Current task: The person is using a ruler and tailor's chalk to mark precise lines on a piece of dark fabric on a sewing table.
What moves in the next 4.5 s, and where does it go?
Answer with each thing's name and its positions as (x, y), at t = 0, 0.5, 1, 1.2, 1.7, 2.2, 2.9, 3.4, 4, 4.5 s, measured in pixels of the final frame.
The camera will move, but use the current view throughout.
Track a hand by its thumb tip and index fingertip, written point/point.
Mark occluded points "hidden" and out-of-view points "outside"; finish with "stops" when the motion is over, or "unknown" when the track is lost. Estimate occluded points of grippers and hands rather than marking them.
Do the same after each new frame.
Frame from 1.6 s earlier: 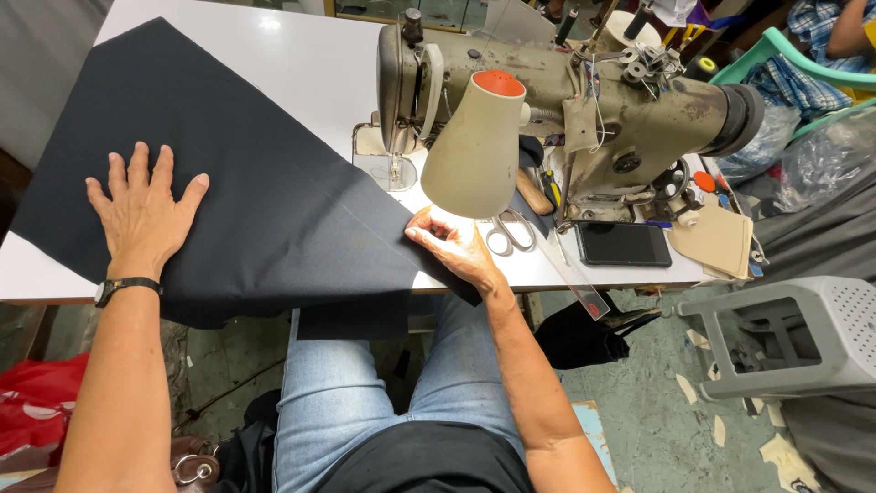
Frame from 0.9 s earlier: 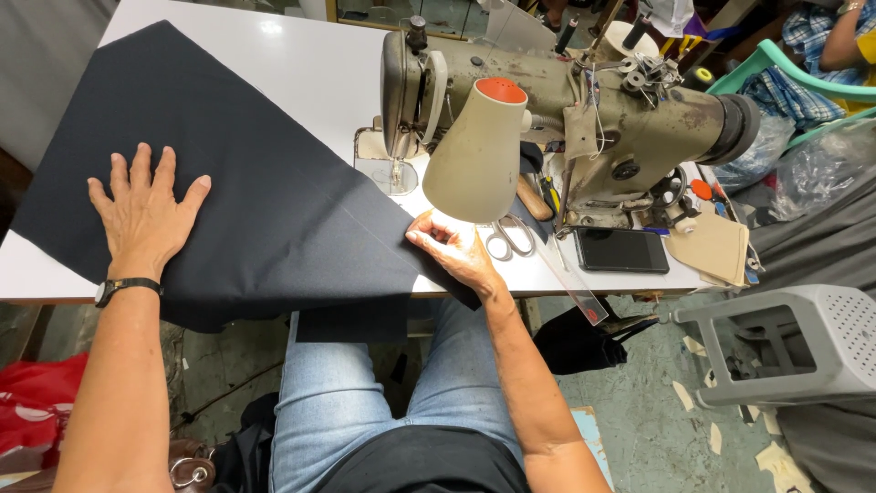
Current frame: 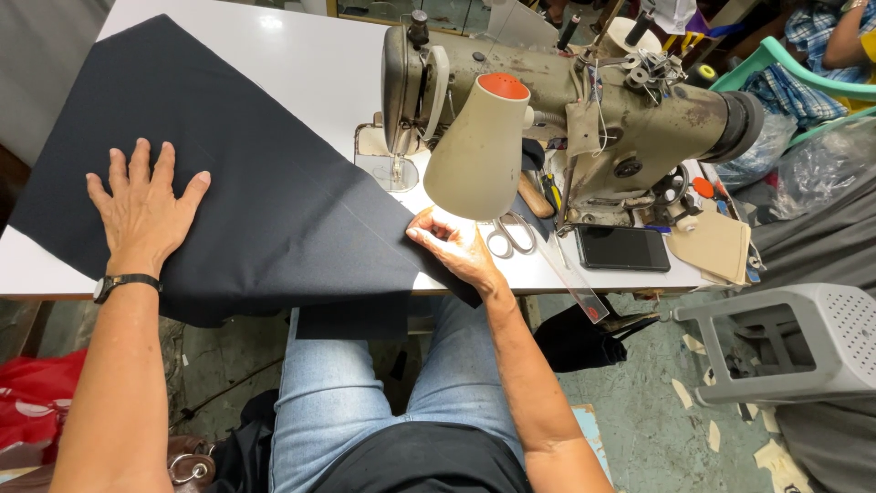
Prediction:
dark fabric piece: (227, 186) (223, 186) (214, 184) (205, 164) (198, 140) (200, 134) (213, 126) stops
left hand: (203, 176)/(166, 146) (203, 176)/(166, 147) (204, 145)/(170, 115) (205, 112)/(178, 87) (216, 60)/(179, 48) (215, 65)/(184, 47) (210, 64)/(182, 49) (211, 64)/(183, 49) (214, 67)/(186, 50) (216, 70)/(186, 51)
right hand: (409, 232)/(412, 240) (411, 235)/(411, 240) (379, 259)/(380, 238) (349, 252)/(353, 243) (300, 174)/(311, 173) (295, 178)/(302, 175) (301, 172)/(310, 176) stops

